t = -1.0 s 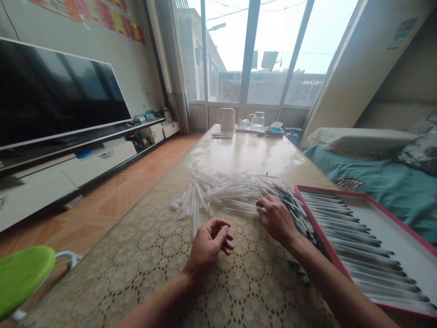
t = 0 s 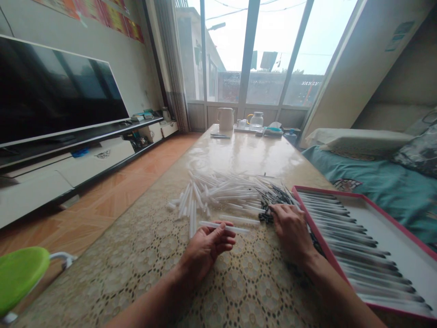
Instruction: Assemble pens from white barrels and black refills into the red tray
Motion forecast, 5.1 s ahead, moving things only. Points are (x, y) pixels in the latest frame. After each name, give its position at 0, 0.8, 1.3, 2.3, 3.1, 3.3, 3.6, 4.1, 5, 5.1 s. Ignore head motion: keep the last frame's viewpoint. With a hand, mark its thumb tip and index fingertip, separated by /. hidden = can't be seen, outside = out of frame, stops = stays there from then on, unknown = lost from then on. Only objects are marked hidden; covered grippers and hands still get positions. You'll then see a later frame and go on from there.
white pen barrel: (223, 227) (207, 220) (224, 228) stops
black pen refill: (272, 206) (251, 219) (245, 230) hidden hidden hidden hidden hidden hidden hidden
small black end plug: hidden hidden hidden (261, 223) (248, 230) stops
left hand: (226, 224)/(231, 226) (207, 217)/(210, 219) (224, 224)/(228, 224) (224, 223)/(225, 225) (227, 222)/(230, 226) stops
right hand: (274, 213)/(268, 207) (276, 221)/(277, 222) (258, 230)/(256, 224) (262, 222)/(261, 224) (248, 233)/(248, 232) (250, 230)/(249, 243) (249, 233)/(247, 238) (251, 232)/(252, 247) stops

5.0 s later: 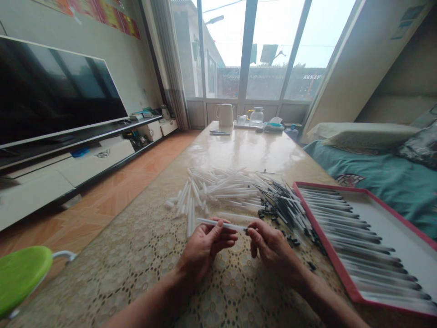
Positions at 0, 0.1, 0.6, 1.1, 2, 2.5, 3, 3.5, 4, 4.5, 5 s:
white pen barrel: (222, 224) (222, 224) (225, 230) (244, 215) (239, 223) (240, 232) (240, 232) (240, 235) (299, 200) (362, 253) hidden
white pen barrel: (238, 216) (238, 216) (238, 216) (238, 216) (238, 216) (238, 216) (238, 216) (238, 216) (238, 216) (238, 216) (250, 241)
translucent pen cap: hidden hidden hidden (207, 210) (216, 221) (224, 227) (226, 228) (228, 231) (286, 196) hidden hidden
left hand: (226, 222)/(229, 226) (227, 223)/(229, 227) (235, 233)/(235, 230) (208, 226)/(215, 218) (221, 220)/(222, 218) (225, 223)/(227, 223) (228, 224)/(224, 228) (228, 227)/(226, 229) (231, 227)/(231, 225) (233, 227)/(233, 228) (245, 256)/(247, 262)
right hand: (249, 231)/(249, 242) (248, 231)/(249, 242) (244, 237)/(241, 243) (255, 226)/(255, 235) (264, 228)/(259, 229) (253, 239)/(255, 242) (250, 239)/(252, 246) (246, 239)/(249, 252) (316, 210)/(312, 210) (366, 258)/(364, 253) (280, 240)/(273, 241)

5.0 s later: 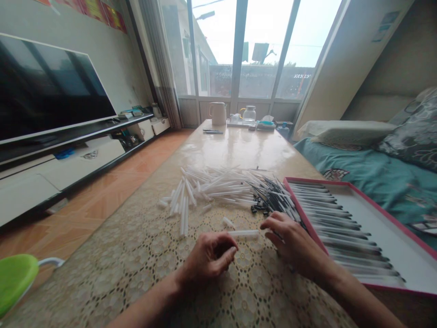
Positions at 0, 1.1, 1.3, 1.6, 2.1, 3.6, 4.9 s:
white pen barrel: (241, 234) (205, 220) (202, 217) (201, 215) (204, 217) (211, 222) (214, 223)
black pen refill: hidden (269, 181) (260, 201) (247, 217) (240, 221) hidden hidden
left hand: (238, 250)/(240, 255) (212, 216)/(216, 221) (209, 215)/(212, 219) (206, 215)/(209, 216) (213, 217)/(211, 216) (222, 223)/(222, 222) (223, 225)/(224, 223)
right hand: (271, 233)/(264, 235) (280, 194)/(279, 195) (269, 205)/(267, 207) (265, 222)/(263, 224) (259, 226)/(255, 226) (242, 232)/(243, 229) (244, 232)/(243, 237)

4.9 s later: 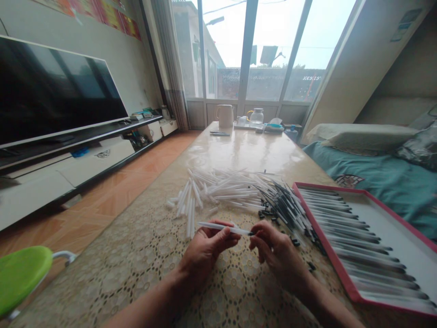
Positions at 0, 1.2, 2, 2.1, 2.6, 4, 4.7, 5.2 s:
white pen barrel: (224, 228) (225, 228) (226, 229) (227, 230) (235, 222) (243, 230) (243, 240) (254, 222)
translucent pen cap: (234, 226) (234, 226) (234, 226) (234, 226) (234, 226) (224, 229) (232, 237) (242, 217)
left hand: (231, 229)/(232, 227) (232, 229)/(234, 229) (233, 231)/(234, 229) (234, 233)/(235, 231) (235, 240)/(238, 220) (228, 224)/(223, 232) (234, 233)/(235, 238) (233, 228)/(229, 214)
right hand: (252, 237)/(251, 242) (253, 237)/(251, 243) (252, 238)/(253, 253) (253, 236)/(256, 257) (255, 235)/(252, 238) (263, 236)/(259, 236) (254, 247)/(258, 257) (270, 232)/(270, 240)

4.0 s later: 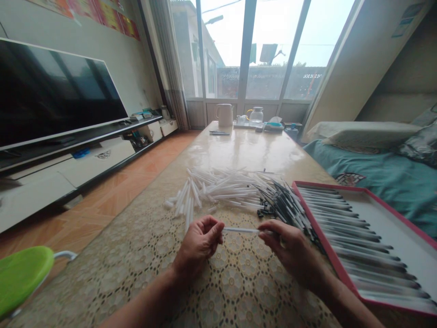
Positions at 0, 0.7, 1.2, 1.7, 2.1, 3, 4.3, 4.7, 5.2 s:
white pen barrel: (241, 230) (241, 240) (251, 221) (312, 242) (358, 258) hidden hidden hidden hidden
white pen barrel: hidden hidden hidden hidden hidden (246, 208) (211, 218) (214, 219) (229, 231)
black pen refill: hidden hidden hidden hidden hidden hidden (258, 223) (248, 230) (258, 237)
translucent pen cap: (221, 229) (229, 236) (240, 216) hidden hidden hidden hidden hidden hidden
left hand: (226, 223)/(220, 231) (232, 232)/(233, 237) (230, 227)/(227, 214) (230, 226)/(230, 222) (230, 226)/(230, 224) (231, 230)/(232, 231) (208, 215)/(213, 217) (210, 215)/(215, 217) (227, 229)/(233, 229)
right hand: (260, 235)/(257, 235) (252, 246)/(256, 256) (268, 231)/(267, 239) unknown

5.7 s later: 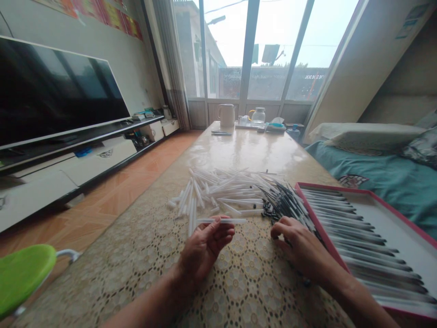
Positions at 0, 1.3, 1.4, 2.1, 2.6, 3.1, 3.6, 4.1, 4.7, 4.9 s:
white pen barrel: (222, 220) (228, 227) (229, 227) (228, 228) (229, 228) (229, 228) (229, 231) (250, 215) (251, 218) (247, 227)
small black end plug: (276, 236) (255, 232) (257, 233) (257, 233) (257, 235) (255, 235) hidden hidden hidden hidden
translucent pen cap: hidden hidden hidden hidden hidden hidden hidden (215, 210) (218, 218) (223, 221)
left hand: (221, 221)/(226, 219) (232, 227)/(236, 227) (233, 228)/(237, 228) (232, 227)/(237, 228) (233, 228)/(237, 229) (233, 227)/(237, 228) (240, 234)/(242, 234) (217, 228)/(224, 215) (226, 222)/(223, 220) (224, 218)/(221, 218)
right hand: (277, 238)/(273, 242) (255, 234)/(256, 238) (257, 231)/(258, 245) (256, 235)/(255, 244) (256, 234)/(258, 251) (257, 234)/(257, 248) (252, 238)/(250, 242) (263, 229)/(260, 232) (265, 231)/(262, 234) (266, 238)/(264, 241)

